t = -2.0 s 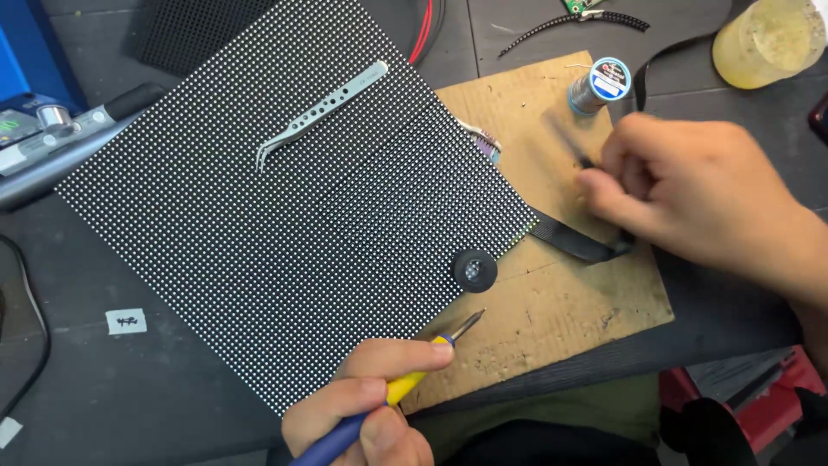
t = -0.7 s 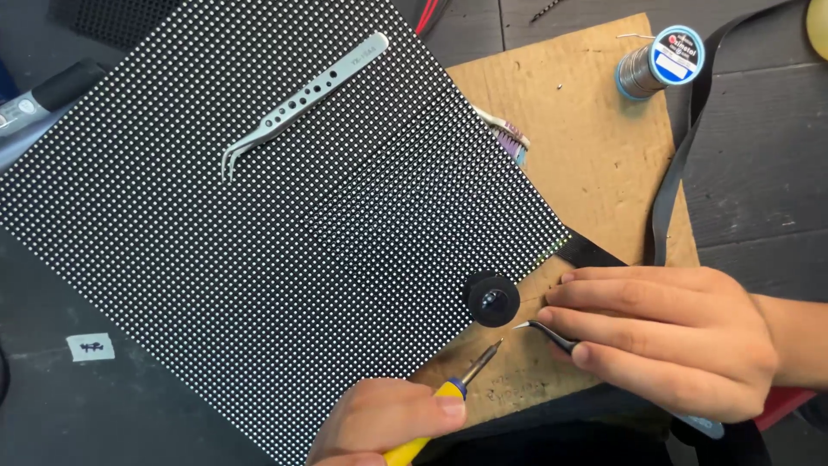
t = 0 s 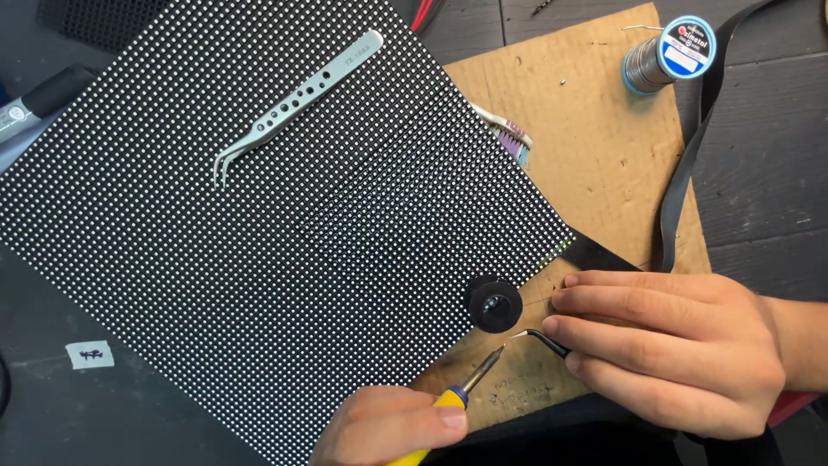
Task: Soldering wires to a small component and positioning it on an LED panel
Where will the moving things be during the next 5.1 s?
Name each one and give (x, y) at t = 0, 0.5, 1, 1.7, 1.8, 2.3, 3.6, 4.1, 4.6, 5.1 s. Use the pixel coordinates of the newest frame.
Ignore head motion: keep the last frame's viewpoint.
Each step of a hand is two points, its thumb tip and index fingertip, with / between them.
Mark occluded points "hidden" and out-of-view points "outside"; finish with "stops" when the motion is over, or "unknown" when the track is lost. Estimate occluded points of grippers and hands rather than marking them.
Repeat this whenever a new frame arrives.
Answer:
left hand: outside/(445, 416) outside/(449, 416) outside/(452, 414) outside/(451, 415) outside/(452, 415) outside/(455, 415) (446, 465)/(456, 411) outside/(455, 410) outside/(456, 412) (433, 465)/(453, 411)

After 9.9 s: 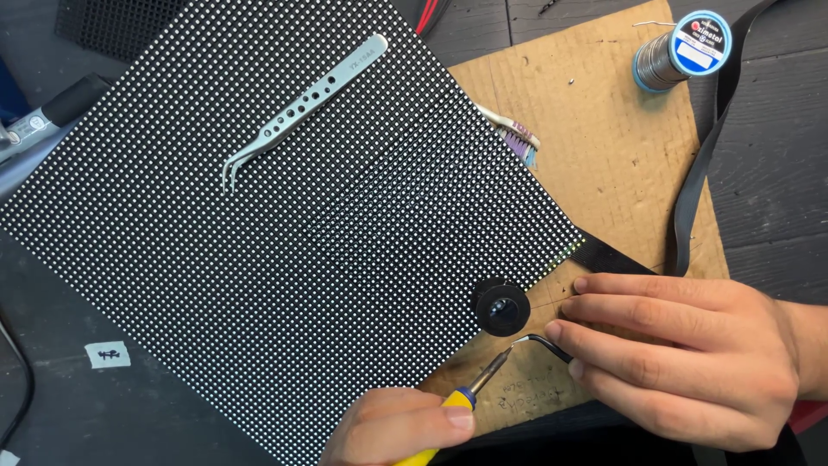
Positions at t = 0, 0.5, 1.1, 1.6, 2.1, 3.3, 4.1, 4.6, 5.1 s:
blue and yellow soldering iron: (422, 456) (420, 456) (422, 455) (421, 455) (413, 464) outside (453, 407) (453, 404) (459, 403)
black curved tweezers: (565, 356) (566, 356) (566, 356) (566, 356) (584, 355) (624, 150) stops
blue spool of solder wire: (682, 52) (682, 52) (682, 52) (682, 52) (682, 52) (754, 85) (552, 367) (540, 359) (541, 357)
left hand: outside/(453, 417) outside/(452, 418) outside/(450, 420) outside/(446, 423) outside outside (441, 461)/(455, 413) (449, 451)/(449, 412) (449, 451)/(454, 414)
right hand: (624, 405)/(586, 371) (624, 405)/(590, 372) (624, 406)/(588, 372) (618, 403)/(587, 371) (609, 400)/(611, 378) (698, 113)/(735, 59) (581, 395)/(560, 371) (582, 382)/(543, 365) (580, 381)/(542, 364)

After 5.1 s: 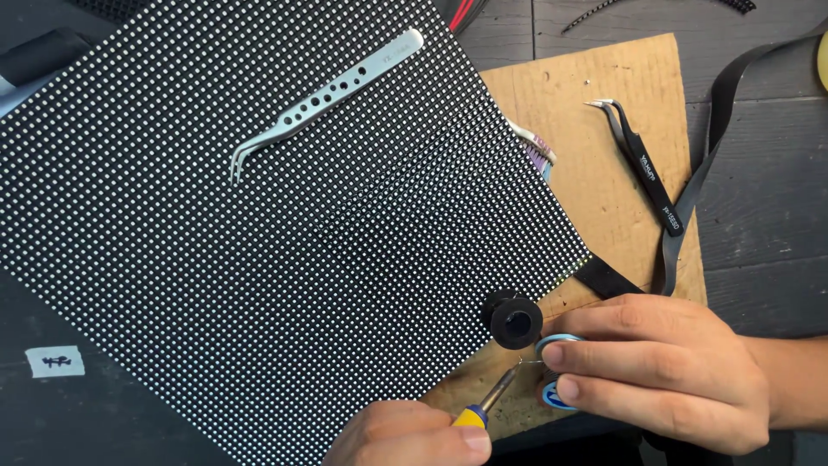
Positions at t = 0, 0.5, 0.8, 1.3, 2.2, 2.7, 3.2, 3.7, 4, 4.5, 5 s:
blue and yellow soldering iron: (470, 419) (470, 418) (471, 417) (471, 417) outside outside outside outside outside (482, 419) (480, 414)
black curved tweezers: (646, 167) (646, 167) (646, 167) (646, 167) (646, 167) (646, 167) (704, 183) (622, 371) (589, 355) (568, 359) (563, 355)
blue spool of solder wire: (561, 373) (565, 372) (564, 370) (561, 372) (713, 170) (673, 91) stops
left hand: outside/(467, 432) outside/(470, 435) outside/(472, 434) outside/(472, 434) outside outside outside outside outside/(469, 450) outside/(478, 434) (479, 464)/(475, 430)
right hand: (606, 399)/(568, 381) (602, 399)/(574, 379) (611, 398)/(570, 381) (608, 400)/(567, 383) (677, 205)/(767, 138) (622, 187)/(675, 156) (695, 204)/(724, 196) (660, 388)/(604, 407) (612, 375)/(570, 380) (585, 372)/(584, 400) (578, 369)/(597, 393)

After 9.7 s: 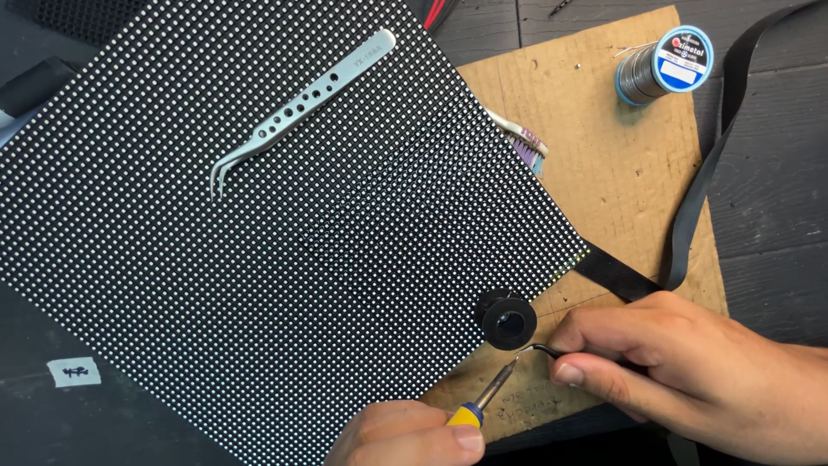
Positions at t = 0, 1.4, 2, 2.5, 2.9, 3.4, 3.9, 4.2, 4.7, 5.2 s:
blue and yellow soldering iron: (466, 418) (466, 418) (465, 419) (464, 419) (462, 420) (460, 422) outside outside hidden hidden
black curved tweezers: (556, 353) (556, 356) (556, 355) (557, 354) (556, 354) (556, 356) (567, 373) (581, 407) outside hidden
left hand: (462, 463)/(465, 437) outside/(465, 437) outside/(463, 437) outside/(461, 435) outside/(458, 440) outside/(456, 438) outside outside unknown
right hand: (567, 372)/(593, 389) (566, 375)/(591, 392) (567, 372)/(592, 389) (569, 374)/(593, 391) (567, 374)/(594, 391) (567, 375)/(596, 396) (574, 394)/(588, 415) (601, 433)/(595, 442) outside unknown

